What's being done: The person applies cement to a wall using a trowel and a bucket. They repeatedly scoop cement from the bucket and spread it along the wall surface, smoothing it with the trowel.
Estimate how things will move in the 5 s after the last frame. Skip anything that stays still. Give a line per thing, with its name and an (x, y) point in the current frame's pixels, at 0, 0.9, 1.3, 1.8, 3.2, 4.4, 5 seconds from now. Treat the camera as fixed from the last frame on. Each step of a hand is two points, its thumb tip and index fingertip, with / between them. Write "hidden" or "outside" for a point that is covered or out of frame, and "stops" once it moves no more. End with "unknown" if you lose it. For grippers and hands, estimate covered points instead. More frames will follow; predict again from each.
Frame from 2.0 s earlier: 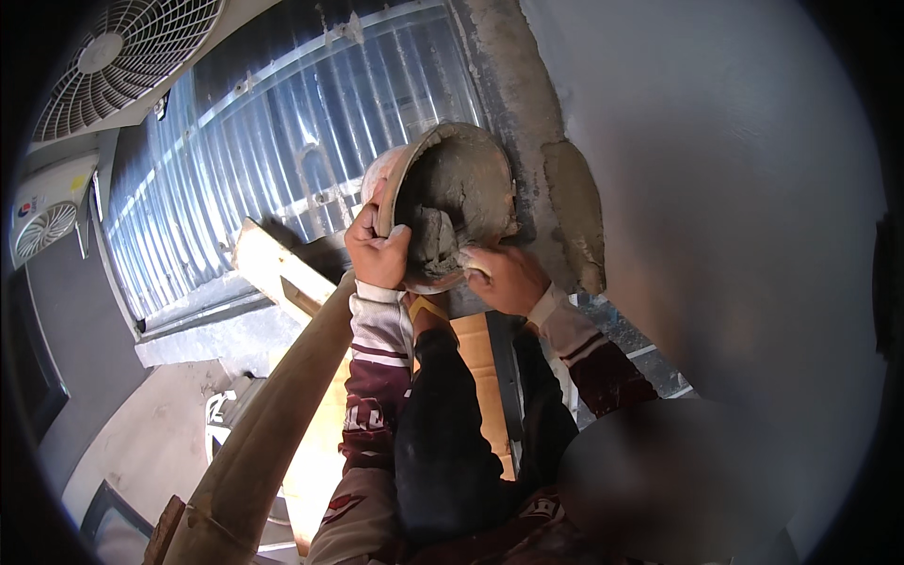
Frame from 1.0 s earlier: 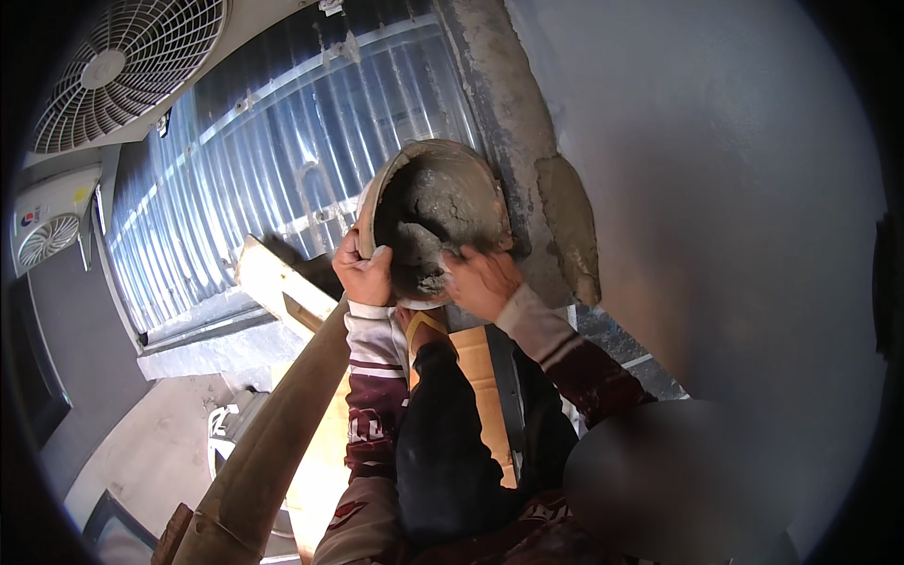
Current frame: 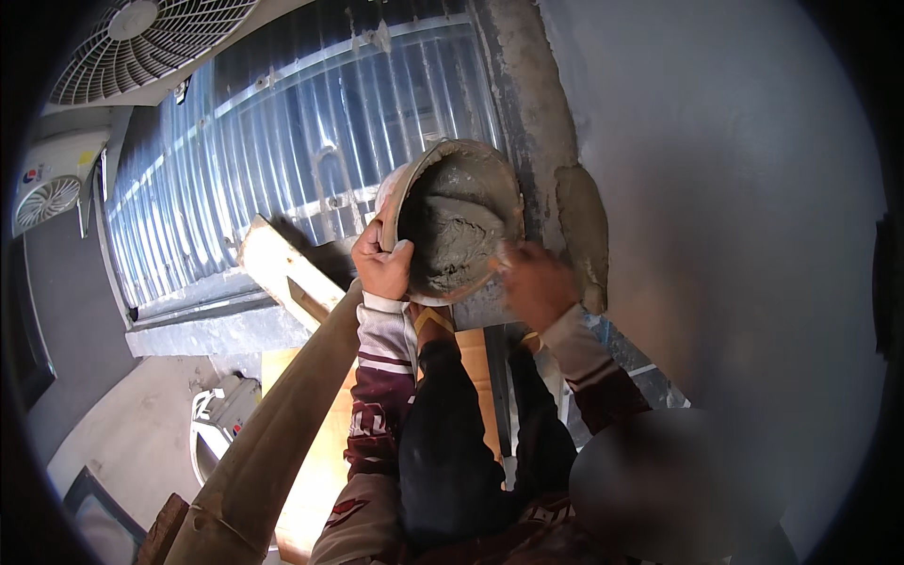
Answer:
wooden-handled trowel: (482, 242) (509, 237) (463, 271) (542, 296) (588, 311) (600, 314) (591, 326)
left hand: (403, 242)/(398, 237) (409, 239)/(406, 227) (416, 239)/(413, 215) (405, 234)/(402, 213) (391, 234)/(390, 223) stops
right hand: (509, 270)/(512, 248) (537, 281)/(536, 256) (481, 286)/(488, 278) (553, 335)/(557, 313) (585, 352)/(597, 339) (585, 351)/(603, 334) (584, 368)/(597, 353)

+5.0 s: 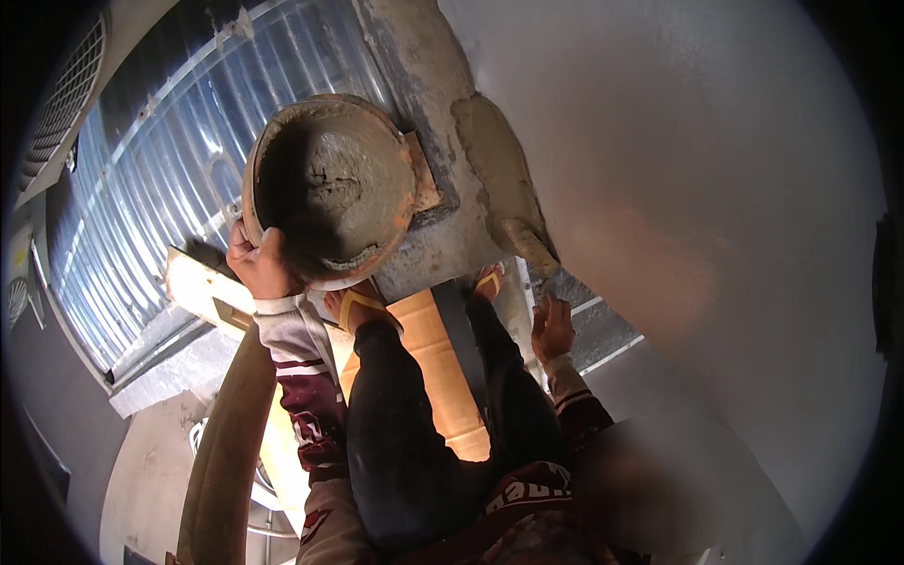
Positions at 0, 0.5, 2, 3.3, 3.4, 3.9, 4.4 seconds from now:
wooden-handled trowel: (535, 264) (532, 263) (492, 200) (530, 299) (524, 300) (540, 303) (511, 289)
right hand: (537, 311)/(548, 293) (524, 316)/(539, 294) (479, 223)/(498, 206) (530, 336)/(541, 322) (528, 331)/(538, 315) (540, 337)/(550, 326) (519, 292)/(509, 296)

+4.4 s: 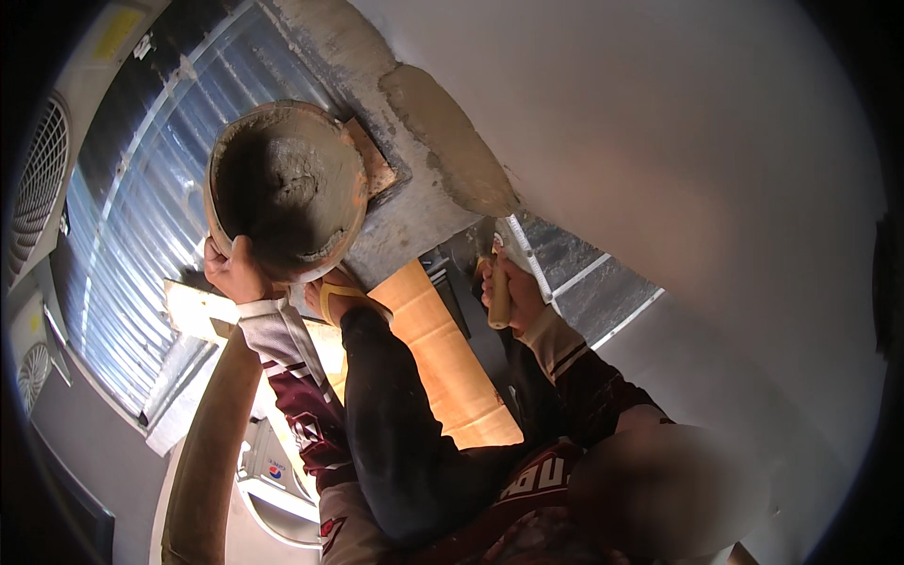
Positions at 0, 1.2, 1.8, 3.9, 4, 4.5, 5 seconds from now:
wooden-handled trowel: (493, 254) (475, 279) (444, 219) (313, 229) (313, 228) (327, 226) (316, 202)
left hand: (242, 239)/(236, 235) (247, 235)/(239, 229) (245, 239)/(238, 236) (256, 237)/(249, 232) (257, 237)/(250, 233) (262, 232)/(245, 210) (255, 239)/(246, 223)
right hand: (502, 256)/(493, 262) (481, 329)/(483, 315) (446, 257)/(456, 232) (343, 245)/(338, 231) (349, 241)/(342, 226) (335, 230)/(346, 224) (351, 218)/(346, 201)

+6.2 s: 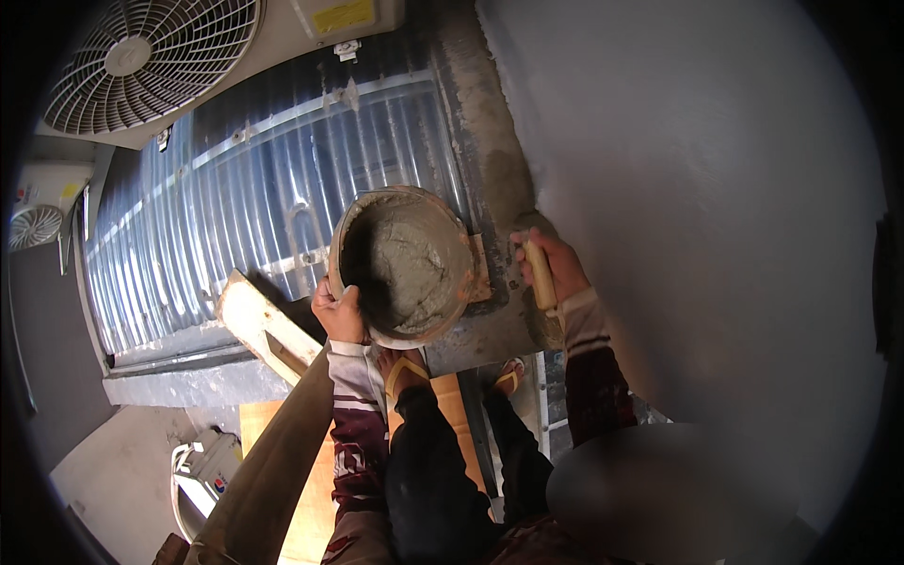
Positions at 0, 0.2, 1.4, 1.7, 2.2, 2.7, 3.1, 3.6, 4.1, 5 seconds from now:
wooden-handled trowel: (528, 229) (535, 255) (521, 277) (500, 210) (513, 239) (519, 296) (508, 240) (509, 200) (515, 219) (527, 320)
right hand: (533, 236)/(515, 246) (547, 257)/(525, 265) (510, 302)/(527, 290) (485, 233)/(500, 225) (490, 261)/(505, 255) (502, 315)/(518, 310) (490, 274)/(506, 261) (485, 225)/(502, 220) (489, 247)/(508, 243) (503, 337)/(516, 331)

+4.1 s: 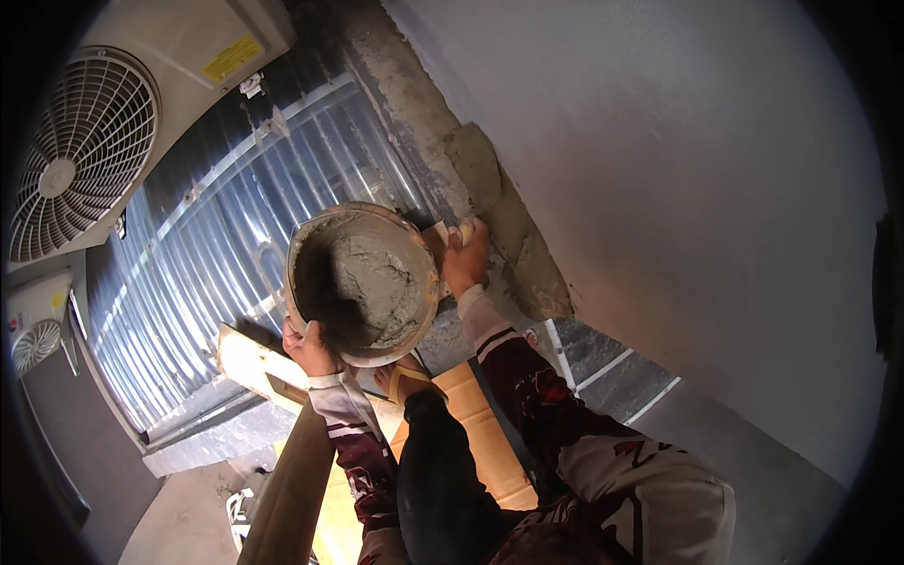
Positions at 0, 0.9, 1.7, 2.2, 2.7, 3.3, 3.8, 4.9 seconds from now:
wooden-handled trowel: (475, 192) (520, 292) (524, 304) (469, 205) (506, 265) (530, 310) (552, 340) (558, 333)
right hand: (454, 230)/(474, 219) (498, 316)/(512, 306) (511, 340)/(520, 323) (470, 242)/(480, 226) (503, 303)/(514, 281) (517, 350)/(530, 331) (545, 372)/(552, 359) (566, 357)/(568, 353)

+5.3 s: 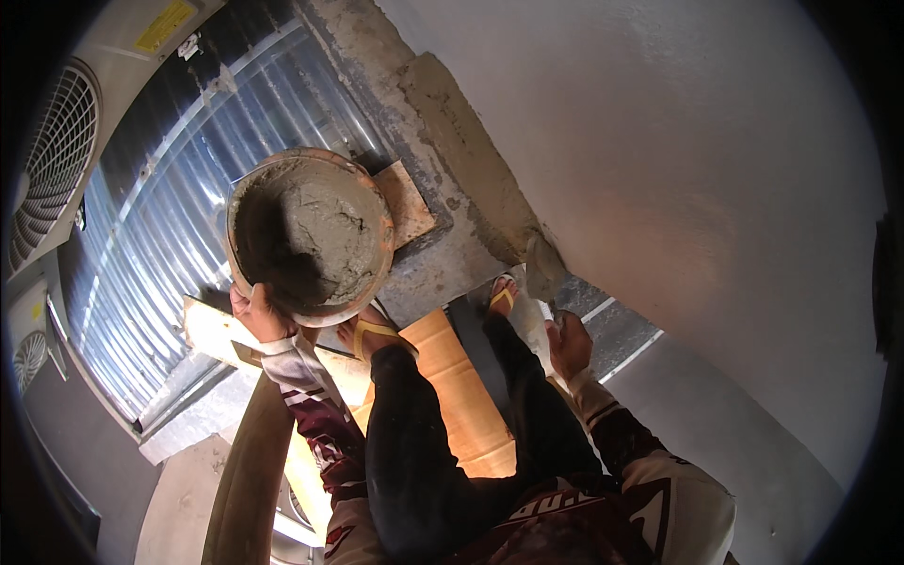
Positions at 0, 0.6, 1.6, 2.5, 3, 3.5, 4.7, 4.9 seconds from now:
wooden-handled trowel: (545, 285) (396, 252) (545, 282) (503, 253) (538, 289) (532, 293) (555, 298) (566, 307)
right hand: (550, 322)/(556, 313) (437, 321)/(437, 289) (541, 320)/(553, 305) (484, 281)/(503, 264) (528, 320)/(545, 306) (522, 331)/(537, 315) (565, 308)/(555, 309) (577, 317)/(565, 317)

